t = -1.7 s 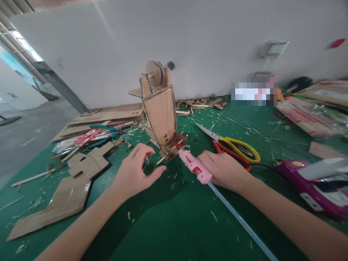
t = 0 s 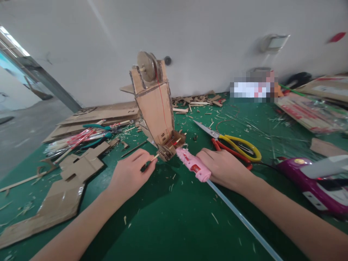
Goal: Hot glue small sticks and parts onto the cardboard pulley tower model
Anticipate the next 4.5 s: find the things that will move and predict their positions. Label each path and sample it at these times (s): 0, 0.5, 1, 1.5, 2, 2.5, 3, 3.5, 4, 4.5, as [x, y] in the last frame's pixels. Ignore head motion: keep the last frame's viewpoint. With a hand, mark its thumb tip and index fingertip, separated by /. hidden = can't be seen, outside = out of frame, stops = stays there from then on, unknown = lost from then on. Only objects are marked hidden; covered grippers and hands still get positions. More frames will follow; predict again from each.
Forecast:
left hand: [153, 162]/[152, 162] [153, 160]/[152, 162] [152, 161]/[150, 164] [153, 161]/[150, 166] [155, 162]/[151, 167] [156, 163]/[152, 169] [157, 164]/[152, 169] [157, 165]/[153, 168] stops

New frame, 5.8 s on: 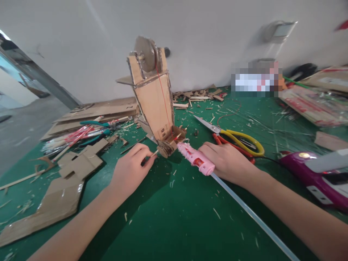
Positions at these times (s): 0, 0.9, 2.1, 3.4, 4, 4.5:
pink hot glue gun: [197, 159] [197, 160] [197, 160] hidden [212, 102] [214, 101]
left hand: [153, 156]/[150, 160] [156, 159]/[156, 159] [161, 163]/[158, 166] [151, 158]/[148, 163] [148, 155]/[147, 155] [149, 155]/[149, 155]

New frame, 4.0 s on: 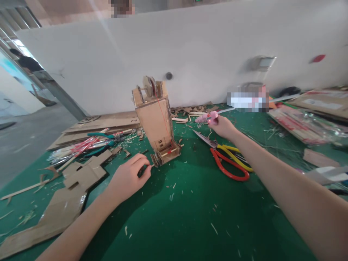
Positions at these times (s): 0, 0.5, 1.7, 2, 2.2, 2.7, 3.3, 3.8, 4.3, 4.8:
cardboard pulley tower model: [156, 123] [155, 122] [164, 121] stops
left hand: [150, 167]/[149, 167] [150, 167]/[150, 168] [166, 160]/[165, 160] [164, 160]/[163, 161] [167, 159]/[166, 158] [174, 154]/[175, 159] [164, 156]/[163, 156] [169, 157]/[169, 157] [165, 151]/[164, 156] [165, 151]/[165, 155]
right hand: [210, 125]/[211, 123] [203, 133]/[203, 132] [192, 157]/[190, 160] [191, 157]/[190, 160] [191, 158]/[190, 160] stops

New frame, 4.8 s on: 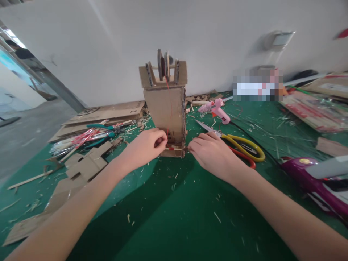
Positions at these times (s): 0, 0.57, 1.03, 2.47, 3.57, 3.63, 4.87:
pink hot glue gun: [214, 107] [213, 107] [231, 99] hidden [202, 158] [202, 158] [204, 161]
left hand: [166, 141]/[166, 146] [166, 141]/[165, 147] [167, 143]/[167, 148] [172, 145]/[172, 150] [171, 146]/[171, 151] [171, 146]/[172, 151] [172, 142]/[172, 148]
right hand: [194, 150]/[194, 153] [214, 112]/[228, 113] [223, 114]/[224, 115] unknown

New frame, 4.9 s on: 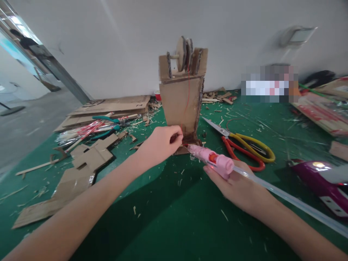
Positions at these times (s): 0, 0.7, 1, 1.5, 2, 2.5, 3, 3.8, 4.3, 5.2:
left hand: [180, 138]/[180, 143] [180, 138]/[180, 143] [180, 138]/[180, 143] [180, 138]/[180, 143] [180, 138]/[180, 143] [185, 146]/[182, 142] [173, 154]/[169, 144] [171, 157]/[167, 148] [170, 154]/[167, 148] [171, 153]/[167, 148]
right hand: [208, 167]/[216, 176] [209, 167]/[213, 175] [206, 168]/[214, 177] [208, 168]/[217, 178] [207, 167]/[214, 176] [208, 167]/[217, 177] [207, 167]/[215, 178] [206, 167]/[213, 177] [208, 167]/[217, 178] [206, 164]/[210, 172]

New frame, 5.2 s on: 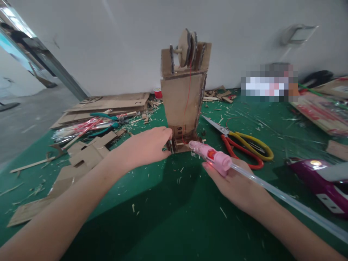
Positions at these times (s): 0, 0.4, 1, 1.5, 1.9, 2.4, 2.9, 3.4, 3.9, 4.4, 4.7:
pink hot glue gun: [211, 156] [213, 154] [213, 155] [214, 156] [216, 154] [217, 154] [216, 154] [221, 155] [216, 155] [218, 155] [216, 158]
left hand: [170, 151]/[166, 146] [170, 150]/[167, 147] [173, 153]/[168, 147] [174, 152]/[169, 148] [173, 149]/[166, 148] [175, 154]/[167, 144] [173, 149]/[167, 145] [174, 148]/[168, 146] [179, 151]/[171, 152] [177, 145]/[169, 146] [178, 149]/[170, 150]
right hand: [206, 162]/[210, 170] [206, 164]/[211, 172] [206, 164]/[211, 172] [207, 165]/[217, 176] [208, 164]/[214, 174] [208, 164]/[212, 173] [207, 165]/[213, 173] [212, 164]/[216, 174] [209, 163]/[212, 172] [209, 165]/[216, 177] [209, 166]/[218, 178]

